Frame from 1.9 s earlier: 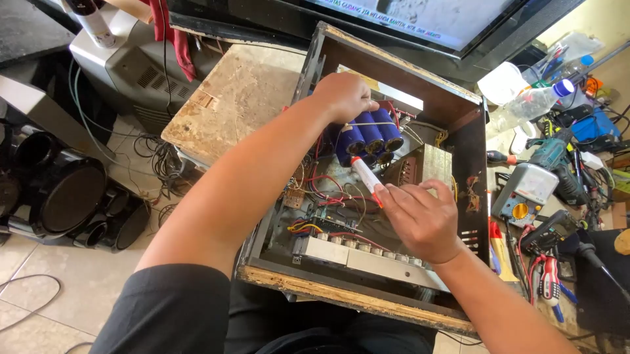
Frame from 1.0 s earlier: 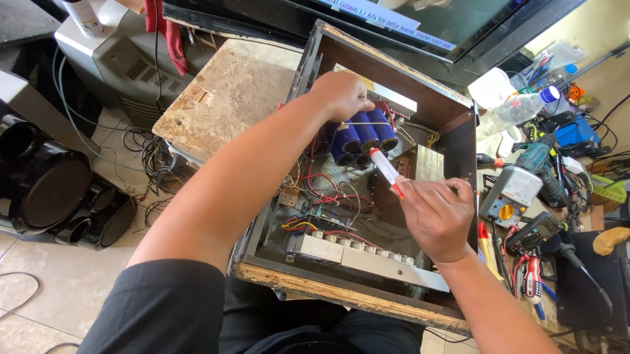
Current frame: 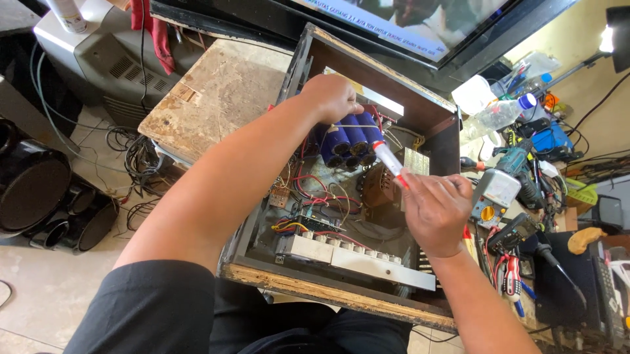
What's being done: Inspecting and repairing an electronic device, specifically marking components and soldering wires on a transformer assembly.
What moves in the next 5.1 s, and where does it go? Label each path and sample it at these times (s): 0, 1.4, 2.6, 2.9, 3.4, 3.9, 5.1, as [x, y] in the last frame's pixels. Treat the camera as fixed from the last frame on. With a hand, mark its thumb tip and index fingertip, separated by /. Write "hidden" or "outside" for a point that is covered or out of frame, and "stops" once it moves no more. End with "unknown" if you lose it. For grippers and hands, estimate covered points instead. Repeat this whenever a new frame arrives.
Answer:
red and white Fox glue tube: [391, 164] [361, 191] [418, 194] [408, 190] [572, 144] [479, 178] hidden
left hand: [360, 109]/[346, 116] [359, 109]/[346, 116] [366, 121]/[363, 115] [366, 120]/[358, 118] [366, 119]/[350, 117] [364, 121]/[353, 118] [361, 125]/[345, 119]
right hand: [402, 179]/[402, 173] [375, 204]/[369, 198] [442, 204]/[438, 199] [435, 208]/[425, 197] [578, 174]/[571, 171] [478, 190]/[489, 189] [480, 124]/[487, 112]

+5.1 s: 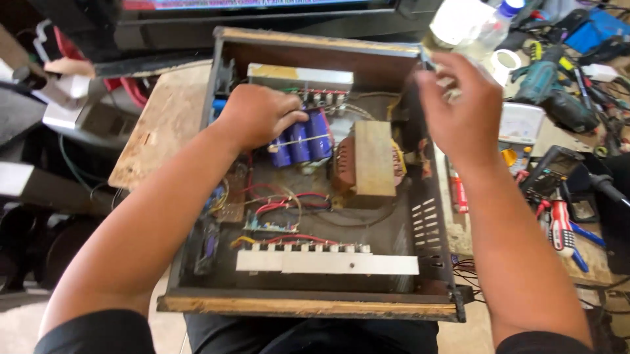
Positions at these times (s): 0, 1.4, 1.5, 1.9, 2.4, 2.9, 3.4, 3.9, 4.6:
blue capacitor bank on a circuit board: [300, 138] [309, 152] [309, 159] [304, 161] stops
left hand: [304, 116]/[291, 114] [293, 185]/[312, 130] [294, 192]/[312, 138] [288, 199]/[304, 130] [288, 197]/[303, 128] [289, 197]/[295, 130] [289, 198]/[291, 136] [288, 202]/[294, 134] [285, 190]/[292, 138]
right hand: [422, 73]/[428, 55] [322, 181]/[330, 159] [323, 187]/[328, 151] [320, 199]/[317, 130] [321, 167]/[326, 129] [307, 199]/[311, 141] [307, 197]/[313, 145] [315, 194]/[308, 135] [314, 198]/[306, 139]

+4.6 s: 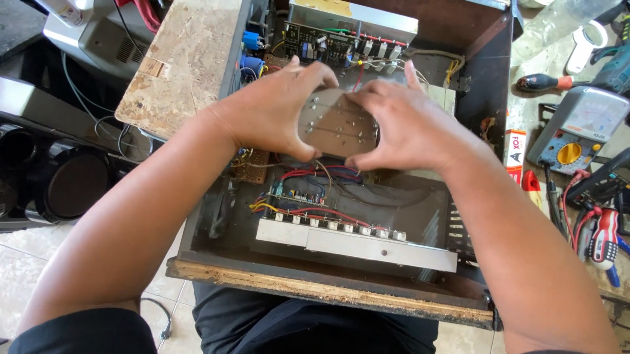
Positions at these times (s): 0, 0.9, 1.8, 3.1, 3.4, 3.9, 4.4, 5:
left hand: [315, 159]/[333, 96] [317, 166]/[323, 97] [314, 163]/[322, 99] [320, 165]/[322, 97] [317, 163]/[322, 95] [316, 164]/[318, 95] [314, 162]/[320, 96] [314, 161]/[332, 84]
right hand: [347, 172]/[346, 100] [349, 174]/[348, 94] [368, 172]/[368, 72] [355, 172]/[358, 94] [354, 170]/[357, 95] [357, 169]/[360, 100] [351, 172]/[360, 101] [347, 165]/[352, 100]

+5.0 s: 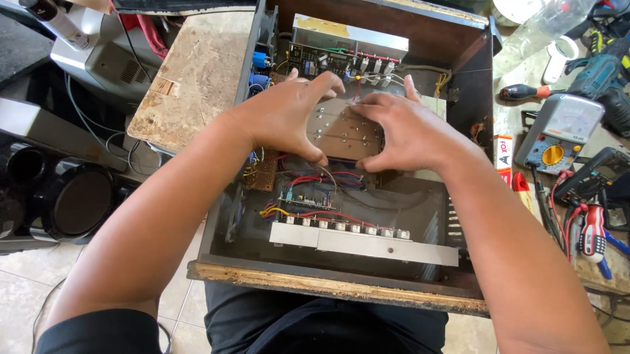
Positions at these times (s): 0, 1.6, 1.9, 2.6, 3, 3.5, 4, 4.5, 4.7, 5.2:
blue capacitor bank on a circuit board: [345, 133] hidden [343, 117] [340, 128] stops

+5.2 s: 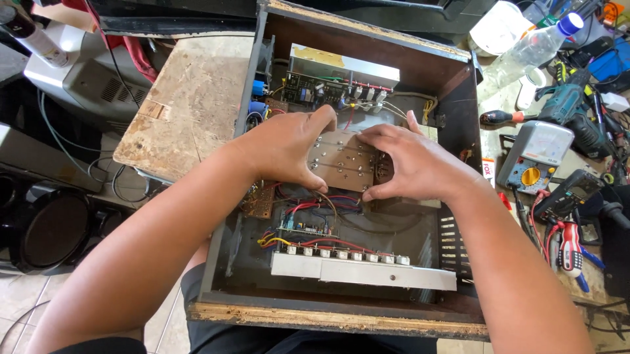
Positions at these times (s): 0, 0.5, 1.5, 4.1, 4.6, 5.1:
blue capacitor bank on a circuit board: [343, 161] [342, 162] [343, 163] [334, 144] stops
left hand: [324, 199]/[325, 136] [328, 199]/[326, 137] [325, 201]/[329, 135] [318, 118]/[309, 105] [320, 115]/[310, 99] [322, 116]/[312, 100]
right hand: [358, 202]/[359, 141] [359, 204]/[359, 142] [359, 203]/[360, 141] [427, 111]/[438, 103] unknown

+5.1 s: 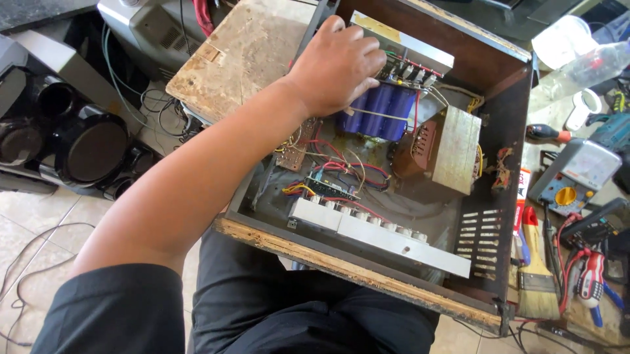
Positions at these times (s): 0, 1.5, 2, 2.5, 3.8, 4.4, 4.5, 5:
blue capacitor bank on a circuit board: [379, 109] [382, 107] [381, 108] [378, 111] [375, 125] stops
left hand: [377, 82]/[371, 64] [375, 85]/[365, 73] [372, 86]/[364, 72] [390, 52]/[379, 49] [384, 119]/[376, 86] stops
right hand: [494, 248]/[540, 206] [412, 92]/[412, 94] [411, 92]/[410, 94] [408, 97]/[405, 94] [411, 118]/[409, 107] [405, 116]/[407, 97] [401, 114]/[406, 97] [399, 115]/[404, 99]

